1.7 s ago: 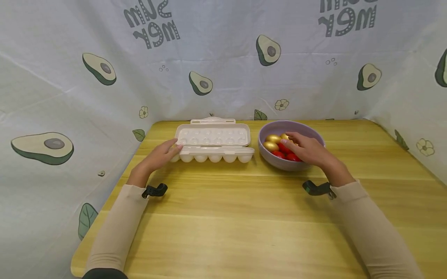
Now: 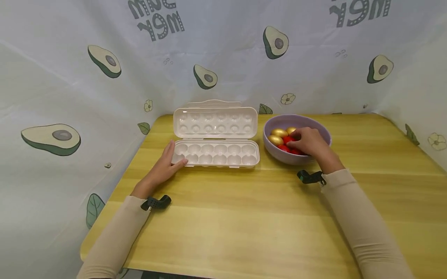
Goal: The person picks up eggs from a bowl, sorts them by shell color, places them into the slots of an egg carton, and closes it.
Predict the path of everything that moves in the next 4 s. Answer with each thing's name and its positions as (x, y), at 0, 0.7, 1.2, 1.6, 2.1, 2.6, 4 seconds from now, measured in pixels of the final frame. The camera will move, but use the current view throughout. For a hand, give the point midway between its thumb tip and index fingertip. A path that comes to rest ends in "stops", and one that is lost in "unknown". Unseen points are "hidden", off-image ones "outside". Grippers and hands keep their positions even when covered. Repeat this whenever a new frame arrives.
red egg: (288, 140) (287, 141) (287, 139) (287, 137) (287, 136) (287, 133) (268, 129)
right hand: (298, 141) (298, 141) (298, 139) (298, 137) (298, 135) (298, 132) (276, 129)

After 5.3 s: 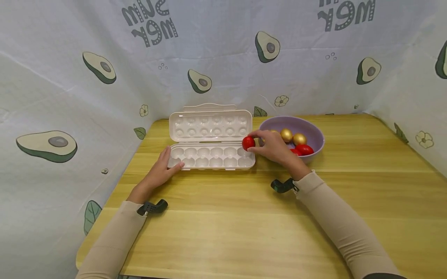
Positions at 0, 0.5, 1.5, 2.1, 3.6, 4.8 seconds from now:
right hand: (256, 144) (257, 146) (257, 148) (259, 142) (286, 143) (285, 147)

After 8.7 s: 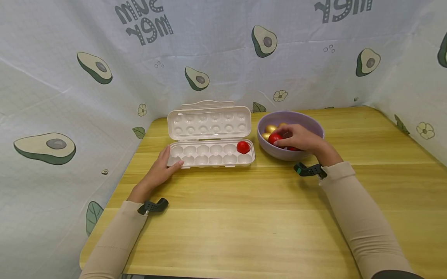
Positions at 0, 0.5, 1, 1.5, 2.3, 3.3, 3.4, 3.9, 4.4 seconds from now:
red egg: (275, 139) (276, 137) (274, 134) (271, 130) (259, 130) (245, 130) (244, 131) (241, 131) (234, 133)
right hand: (283, 140) (283, 137) (282, 133) (279, 128) (267, 129) (254, 128) (252, 128) (249, 129) (242, 130)

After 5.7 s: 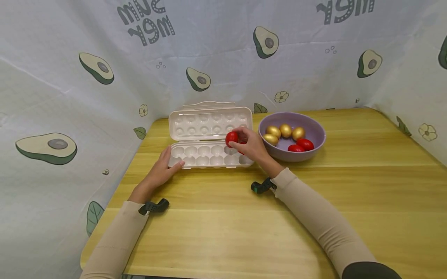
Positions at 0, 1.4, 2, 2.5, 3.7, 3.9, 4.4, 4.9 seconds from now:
right hand: (239, 137) (239, 144) (239, 142) (241, 135) (263, 122) (268, 122) (279, 122) (281, 123)

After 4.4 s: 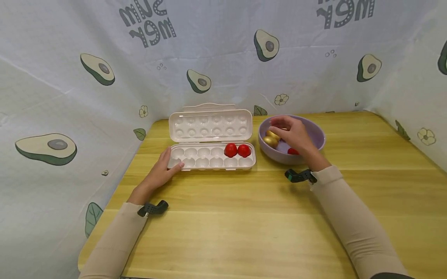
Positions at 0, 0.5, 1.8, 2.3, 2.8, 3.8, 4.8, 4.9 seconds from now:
right hand: (279, 124) (281, 126) (291, 131) (298, 137) (300, 142) (297, 149) (293, 153) (293, 153)

